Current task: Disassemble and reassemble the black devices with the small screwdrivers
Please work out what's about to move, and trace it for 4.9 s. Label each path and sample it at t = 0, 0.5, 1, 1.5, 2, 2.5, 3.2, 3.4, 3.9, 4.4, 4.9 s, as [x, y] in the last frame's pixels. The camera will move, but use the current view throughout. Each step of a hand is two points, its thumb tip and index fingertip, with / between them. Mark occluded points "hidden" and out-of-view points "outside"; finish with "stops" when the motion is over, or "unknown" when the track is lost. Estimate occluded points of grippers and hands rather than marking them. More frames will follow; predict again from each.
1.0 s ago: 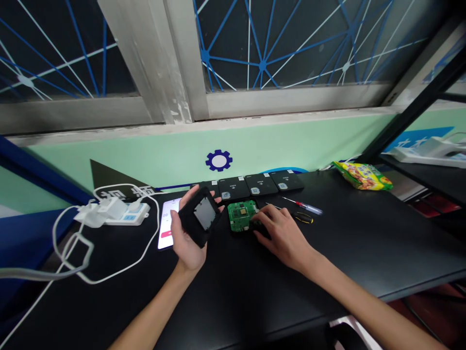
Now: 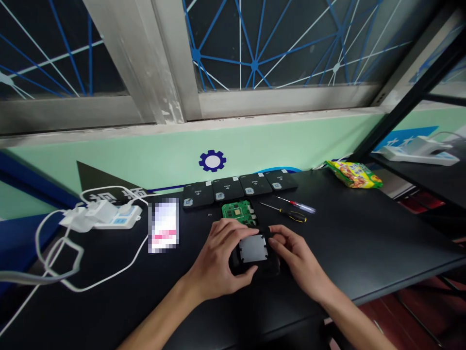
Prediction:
black device casing with gray metal plate: [253, 253] [250, 252] [248, 256] [246, 255] stops
black and yellow screwdriver: [290, 214] [290, 214] [289, 213] [290, 198] [273, 196] [264, 213] [260, 216] [257, 219] [258, 221] [261, 216] [263, 216]
left hand: [252, 265]/[260, 235] [245, 259]/[254, 239] [245, 266]/[250, 244] [243, 265]/[247, 243] [247, 265]/[246, 239] [246, 268]/[238, 245] [244, 268]/[232, 247] stops
right hand: [269, 237]/[264, 234] [262, 238]/[260, 235] [293, 216]/[291, 209] [300, 205]/[300, 195] [277, 176]/[272, 200] [262, 198]/[266, 220] [259, 204]/[261, 224] [253, 213]/[257, 215] [258, 204]/[258, 215] [261, 205]/[262, 211] [267, 191]/[260, 216]

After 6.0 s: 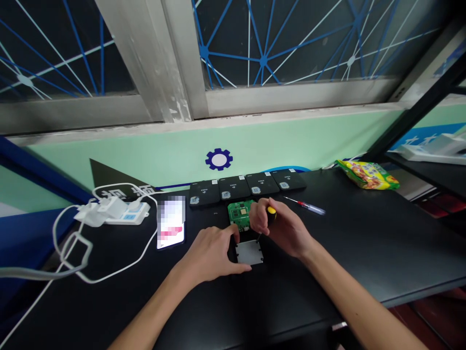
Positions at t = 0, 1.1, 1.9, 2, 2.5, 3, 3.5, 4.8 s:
black and yellow screwdriver: [269, 216] [272, 212] [271, 213] [273, 213] [277, 212] [279, 211] [278, 213] [276, 216]
left hand: [250, 269]/[237, 245] [250, 255]/[244, 233] [249, 249]/[248, 236] [247, 248]/[248, 237] [250, 243]/[249, 243] [216, 213]/[222, 212] [215, 218]/[222, 216] [215, 218]/[220, 219]
right hand: [267, 199]/[266, 224] [277, 198]/[269, 213] [274, 193]/[269, 224] [276, 191]/[272, 225] [285, 189]/[292, 216] [284, 190]/[291, 215] [280, 193]/[288, 216] [278, 196]/[287, 219]

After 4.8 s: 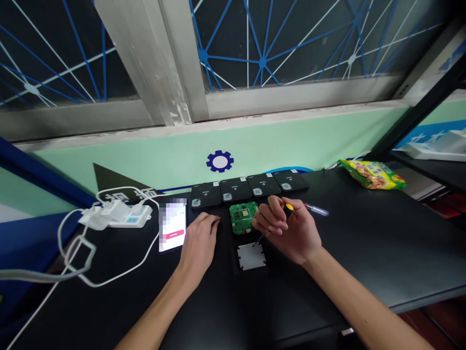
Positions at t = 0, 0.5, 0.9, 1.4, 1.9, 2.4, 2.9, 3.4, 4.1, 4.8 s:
black and yellow screwdriver: [278, 219] [278, 220] [279, 220] [280, 234] [277, 237] [278, 236] [278, 240] [279, 240] [273, 247] [276, 243]
left hand: [217, 221]/[222, 221] [217, 221]/[222, 223] [222, 221]/[224, 219] [255, 269]/[246, 251] [254, 267]/[246, 250] [253, 266]/[245, 250] [252, 265]/[248, 246] [254, 268]/[242, 247] [251, 287]/[238, 248] [250, 286]/[237, 247]
right hand: [280, 198]/[289, 222] [279, 199]/[289, 223] [280, 199]/[289, 223] [271, 217]/[288, 249] [268, 220]/[285, 252] [268, 219]/[284, 250] [267, 223]/[281, 254] [268, 223]/[281, 254] [273, 243]/[274, 238] [274, 229]/[275, 238]

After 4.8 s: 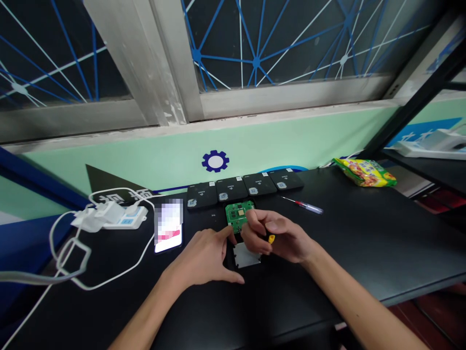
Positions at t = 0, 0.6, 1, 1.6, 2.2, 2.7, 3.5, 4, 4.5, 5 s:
black and yellow screwdriver: [269, 241] [273, 233] [269, 242] [274, 235] [271, 231] [272, 239] [266, 232] [267, 235] [272, 230] [282, 227]
left hand: [246, 284]/[233, 247] [246, 286]/[234, 247] [247, 285]/[234, 247] [249, 285]/[234, 248] [251, 285]/[235, 248] [249, 284]/[236, 247] [249, 284]/[237, 245] [252, 282]/[239, 242] [261, 262]/[267, 258] [260, 260]/[258, 261]
right hand: [267, 227]/[268, 236] [272, 216]/[262, 237] [265, 231]/[269, 248] [273, 228]/[271, 233] [270, 207]/[271, 234] [260, 219]/[265, 243] [261, 207]/[262, 247] [261, 218]/[267, 250] [267, 213]/[282, 248] [284, 206]/[301, 237]

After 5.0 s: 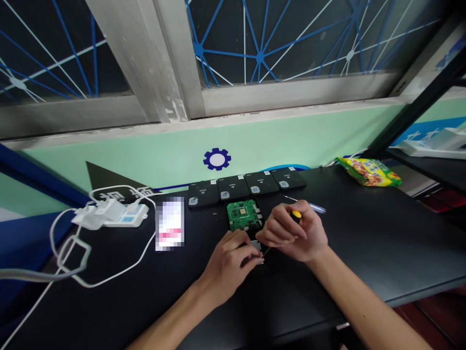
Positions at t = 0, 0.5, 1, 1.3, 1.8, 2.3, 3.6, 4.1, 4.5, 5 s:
black device casing with gray metal plate: [252, 250] [252, 250] [252, 250] [252, 250] [252, 250] [252, 250] [252, 250] [252, 250] [246, 263] [248, 261]
black and yellow screwdriver: [285, 227] [288, 221] [286, 221] [286, 221] [287, 222] [285, 224] [287, 225] [281, 224] [249, 233] [246, 236]
left hand: [262, 259]/[260, 260] [236, 227]/[239, 228] [214, 218]/[216, 223] [208, 221]/[216, 215] [209, 223]/[217, 215] [208, 221]/[217, 218] [209, 223]/[216, 216] [214, 220]/[216, 221] [241, 277]/[236, 256] [243, 279]/[238, 256]
right hand: [288, 205]/[305, 237] [291, 200]/[307, 230] [288, 202]/[302, 229] [288, 203]/[303, 230] [289, 204]/[304, 230] [288, 204]/[302, 230] [288, 206]/[302, 232] [283, 205]/[295, 233] [247, 215]/[251, 248] [246, 220]/[248, 251]

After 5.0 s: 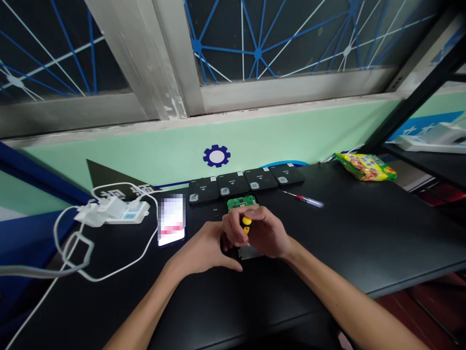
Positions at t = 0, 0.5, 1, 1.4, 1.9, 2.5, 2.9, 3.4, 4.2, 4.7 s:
black and yellow screwdriver: [246, 227] [250, 224] [247, 227] [244, 230] [244, 225] [251, 219] [245, 220] [250, 220] stops
left hand: [244, 270]/[238, 249] [247, 269]/[242, 246] [246, 268]/[240, 249] [247, 270]/[236, 249] [248, 271]/[244, 250] [247, 272]/[246, 244] [248, 272]/[241, 248] [244, 249]/[243, 247] [245, 250]/[244, 245] [245, 251]/[245, 243]
right hand: [246, 212]/[248, 241] [250, 212]/[253, 239] [245, 214]/[250, 243] [236, 231]/[237, 235] [242, 205]/[237, 239] [249, 197]/[245, 220] [244, 201]/[237, 227] [247, 199]/[243, 227] [251, 201]/[248, 227] [246, 198]/[243, 222]

